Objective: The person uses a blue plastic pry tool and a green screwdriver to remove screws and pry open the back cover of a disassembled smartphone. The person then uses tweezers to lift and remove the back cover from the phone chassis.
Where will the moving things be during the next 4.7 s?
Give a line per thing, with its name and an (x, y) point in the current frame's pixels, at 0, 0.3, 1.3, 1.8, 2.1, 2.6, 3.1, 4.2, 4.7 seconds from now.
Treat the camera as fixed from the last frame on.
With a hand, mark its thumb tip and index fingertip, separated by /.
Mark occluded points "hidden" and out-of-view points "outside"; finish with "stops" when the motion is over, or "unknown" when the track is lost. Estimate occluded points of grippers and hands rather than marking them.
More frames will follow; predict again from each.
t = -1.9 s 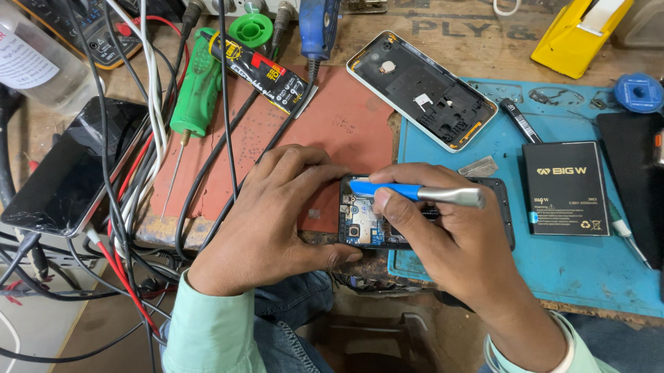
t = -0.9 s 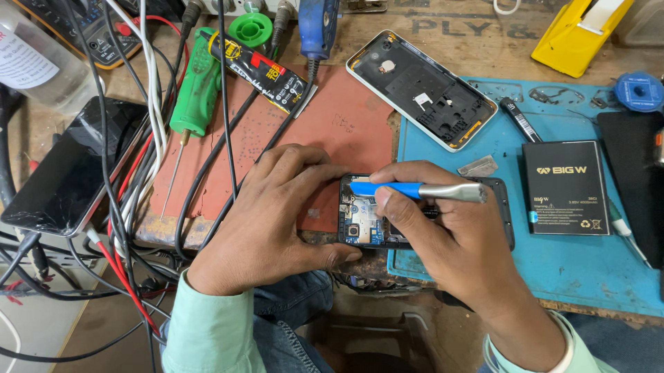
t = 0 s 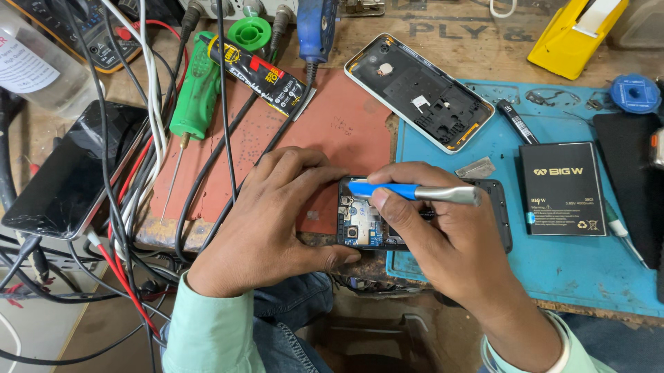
blue pry tool with metal end: (413, 192) (415, 190) (416, 190) (442, 181) (541, 156) (640, 132) (605, 202) (608, 194) hidden
green precision screwdriver: (614, 222) (614, 222) (614, 222) (614, 222) (614, 222) (614, 222) (614, 222) outside (561, 153)
right hand: (377, 198)/(374, 180) (381, 196)/(376, 182) (376, 196)/(371, 182) (418, 179)/(404, 175) unknown

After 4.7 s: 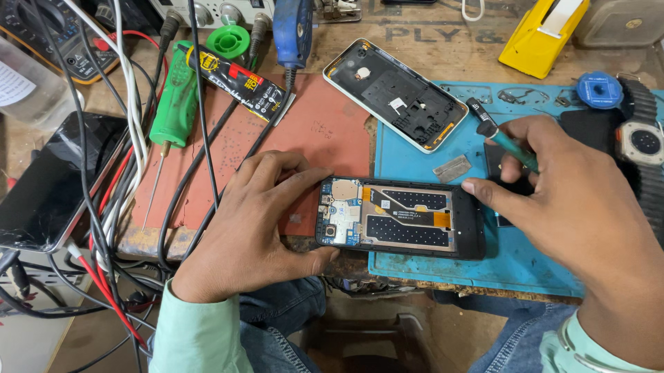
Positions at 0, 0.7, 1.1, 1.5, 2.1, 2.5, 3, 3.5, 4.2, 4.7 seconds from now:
green precision screwdriver: (513, 148) (545, 135) hidden hidden (553, 146) (573, 139) (577, 138) (557, 137) (554, 138) (561, 135)
opened smartphone chassis: (400, 217) (400, 217) (400, 218) (401, 218) (394, 219) (381, 223) (376, 224) (377, 224) (379, 224) (396, 219)
left hand: (328, 258)/(322, 172) (327, 258)/(320, 173) (327, 259)/(320, 173) (328, 258)/(322, 173) (321, 259)/(316, 173) (309, 258)/(311, 173) (304, 258)/(306, 173) (305, 259)/(308, 175) (309, 260)/(312, 174) outside/(473, 297)
right hand: (479, 189)/(518, 137) (537, 156)/(546, 109) (515, 150)/(530, 122) (540, 155)/(557, 133) (510, 177)/(583, 136) (497, 172)/(582, 112) (481, 166)/(578, 111) (473, 174)/(562, 108) (491, 173)/(549, 111) (477, 171)/(552, 126)

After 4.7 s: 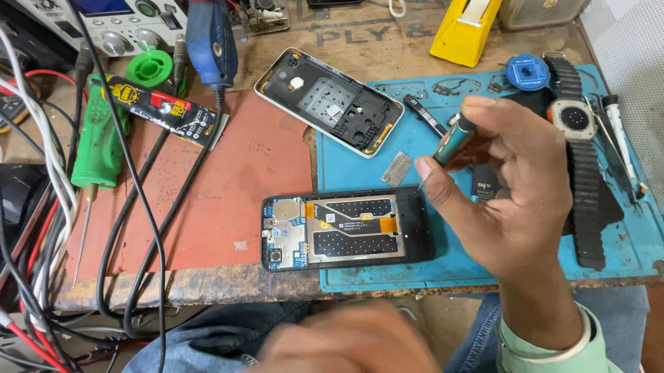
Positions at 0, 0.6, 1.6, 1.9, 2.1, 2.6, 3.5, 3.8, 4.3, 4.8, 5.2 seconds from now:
green precision screwdriver: (450, 146) (462, 142) (443, 139) (444, 159) (453, 150) (460, 145) (438, 163) (434, 161) (402, 169) (399, 163) (401, 156)
opened smartphone chassis: (348, 228) (348, 228) (347, 232) (343, 238) (340, 235) (340, 236) (340, 236) (333, 238) (304, 237) (290, 239) (298, 237)
left hand: outside/(417, 306) outside (360, 274)/(316, 181) (339, 285)/(311, 183) (330, 279)/(305, 190) (335, 279)/(300, 192) (332, 282)/(299, 196) (309, 286)/(282, 203) (271, 286)/(242, 197) (241, 286)/(196, 189) (245, 287)/(204, 191)
right hand: (424, 167)/(483, 115) (444, 164)/(497, 112) (428, 164)/(469, 107) (441, 159)/(470, 116) (444, 159)/(488, 93) (429, 164)/(500, 94) (415, 186)/(476, 123) (405, 183)/(460, 130) (372, 206)/(424, 145) (365, 189)/(411, 132) (383, 183)/(415, 118)

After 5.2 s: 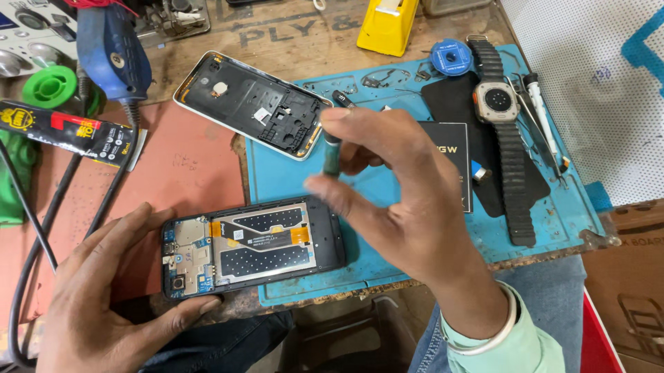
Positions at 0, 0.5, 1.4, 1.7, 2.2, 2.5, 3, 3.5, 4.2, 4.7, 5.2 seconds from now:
green precision screwdriver: (332, 155) (337, 149) (344, 150) (346, 149) (358, 144) (365, 138) (377, 135) (384, 139) (421, 120) (368, 136) (327, 156)
opened smartphone chassis: (253, 247) (258, 244) (266, 240) stops
left hand: (202, 306)/(143, 212) (210, 302)/(147, 209) (220, 299)/(160, 208) (220, 300)/(161, 207) (220, 300)/(165, 208) (219, 298)/(170, 210) (257, 229)/(239, 201) (311, 196)/(299, 184) (244, 117)/(234, 95) (365, 258)/(301, 193) (364, 257)/(299, 198)
right hand: (320, 185)/(338, 115) (333, 173)/(355, 107) (336, 177)/(362, 111) (341, 171)/(366, 104) (344, 169)/(380, 90) (344, 168)/(397, 90) (355, 158)/(427, 93) (358, 165)/(435, 98) (390, 134)/(485, 82) (349, 164)/(415, 81) (318, 183)/(355, 110)

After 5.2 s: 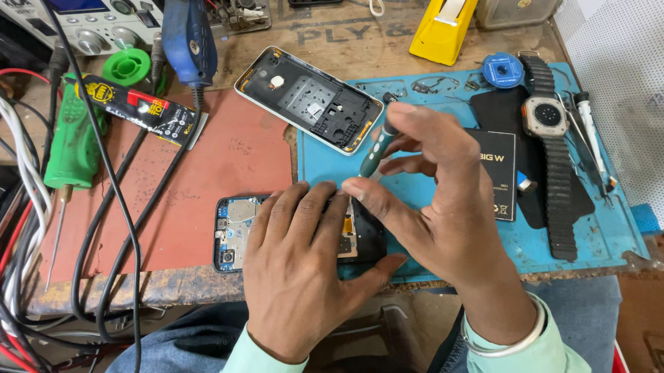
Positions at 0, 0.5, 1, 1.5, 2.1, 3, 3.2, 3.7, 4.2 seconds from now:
right hand: (361, 178)/(412, 111) (342, 180)/(375, 114) (352, 184)/(393, 111) (356, 180)/(379, 100) (355, 182)/(387, 104) (368, 169)/(401, 102) (362, 170)/(407, 107) (355, 176)/(399, 109) (353, 186)/(392, 108)

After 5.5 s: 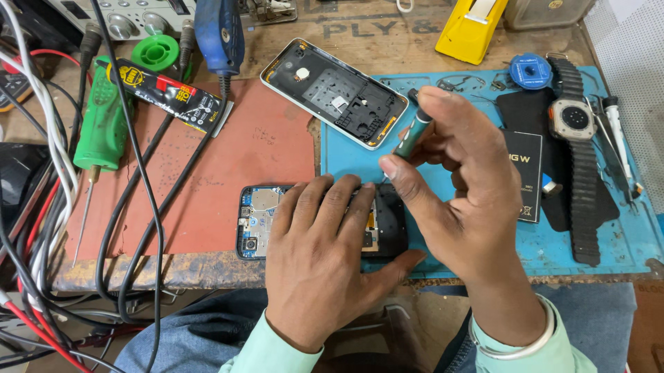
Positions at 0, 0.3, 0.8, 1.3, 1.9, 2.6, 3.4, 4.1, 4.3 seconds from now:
green precision screwdriver: (409, 140) (407, 141) (407, 141) (406, 140) (415, 136) (437, 134) (400, 161) (405, 179) (409, 169)
left hand: (416, 254)/(365, 186) (416, 252)/(367, 188) (414, 252)/(366, 188) (412, 251)/(366, 187) (414, 254)/(364, 187) (415, 257)/(371, 187) (417, 254)/(362, 178) (400, 238)/(363, 129) (397, 234)/(378, 178)
right hand: (394, 162)/(435, 93) (396, 160)/(436, 98) (393, 166)/(432, 103) (386, 166)/(433, 91) (395, 166)/(454, 88) (409, 161)/(502, 94) (384, 193)/(419, 122) (394, 208)/(436, 140) (404, 189)/(437, 128)

